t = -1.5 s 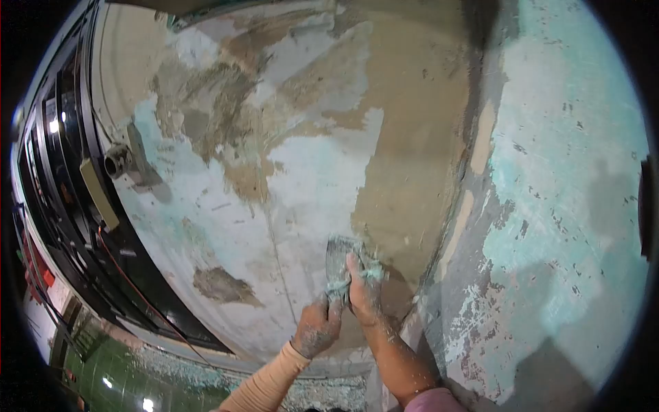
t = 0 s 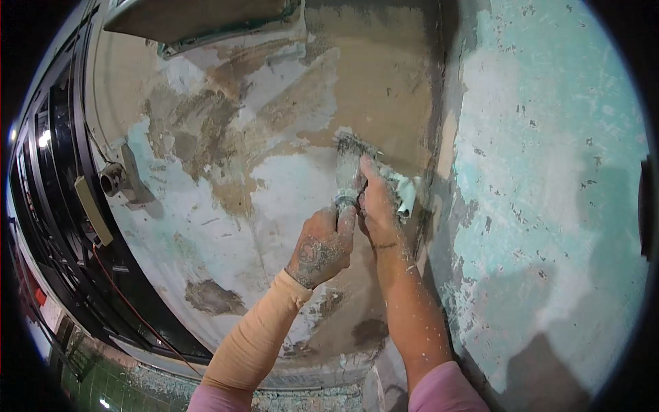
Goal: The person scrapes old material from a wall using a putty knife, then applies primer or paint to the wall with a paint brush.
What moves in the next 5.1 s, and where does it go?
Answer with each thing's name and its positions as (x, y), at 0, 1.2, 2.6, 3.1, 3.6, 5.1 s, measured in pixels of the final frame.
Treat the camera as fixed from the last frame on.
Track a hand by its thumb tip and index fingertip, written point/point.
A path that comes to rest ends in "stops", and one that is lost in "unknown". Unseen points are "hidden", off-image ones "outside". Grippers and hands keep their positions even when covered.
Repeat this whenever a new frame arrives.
paint-crusted metal putty knife: (348, 185) (352, 184) (297, 340) (298, 338) (302, 334) (316, 319)
left hand: (351, 222)/(345, 232) (355, 222)/(351, 235) (294, 355)/(291, 363) (299, 349)/(296, 354) (303, 346)/(296, 347) (318, 334)/(312, 335)
right hand: (362, 167)/(348, 174) (364, 169)/(352, 176) (329, 320)/(323, 325) (313, 323)/(312, 333) (316, 318)/(316, 327) (331, 303)/(331, 317)

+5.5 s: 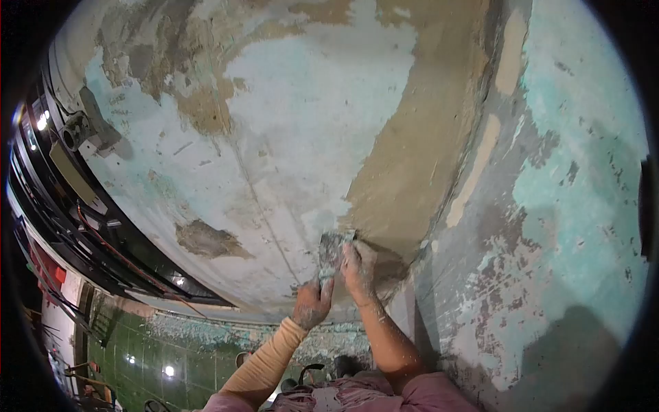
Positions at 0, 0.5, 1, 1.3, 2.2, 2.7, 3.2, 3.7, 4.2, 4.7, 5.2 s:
paint-crusted metal putty knife: (328, 266) (333, 265) (334, 263) (340, 265) (332, 259) (337, 259) (335, 258) (336, 255) (343, 251) (341, 250) (342, 273)
left hand: (331, 279)/(329, 278) (334, 286)/(330, 281) (337, 280)/(334, 282) (341, 274)/(338, 269) (334, 279)/(326, 277) (340, 276)/(335, 279) (341, 270)/(337, 272) (340, 275)/(334, 277) (349, 274)/(340, 282) (333, 263)/(337, 277) (278, 294)/(298, 288)
right hand: (348, 243)/(347, 258) (350, 247)/(351, 261) (353, 242)/(357, 255) (359, 241)/(357, 253) (352, 238)/(351, 251) (358, 237)/(359, 248) (358, 226)/(362, 239) (356, 228)/(354, 241) (364, 225)/(362, 241) (356, 247)/(371, 229) (336, 277)/(353, 249)

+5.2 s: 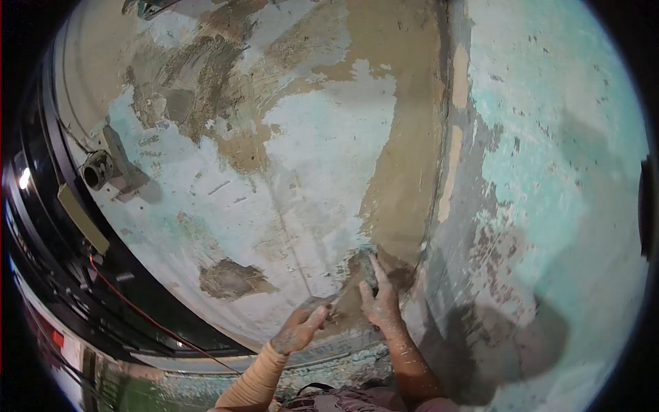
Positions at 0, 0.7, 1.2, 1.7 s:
paint-crusted metal putty knife: (368, 276) (358, 241) (350, 247) (338, 257)
left hand: (319, 306)/(332, 301) (174, 285)/(164, 264) (177, 264)/(161, 236) (177, 267)/(163, 237)
right hand: (364, 281)/(372, 254) (346, 244)/(363, 225) stops

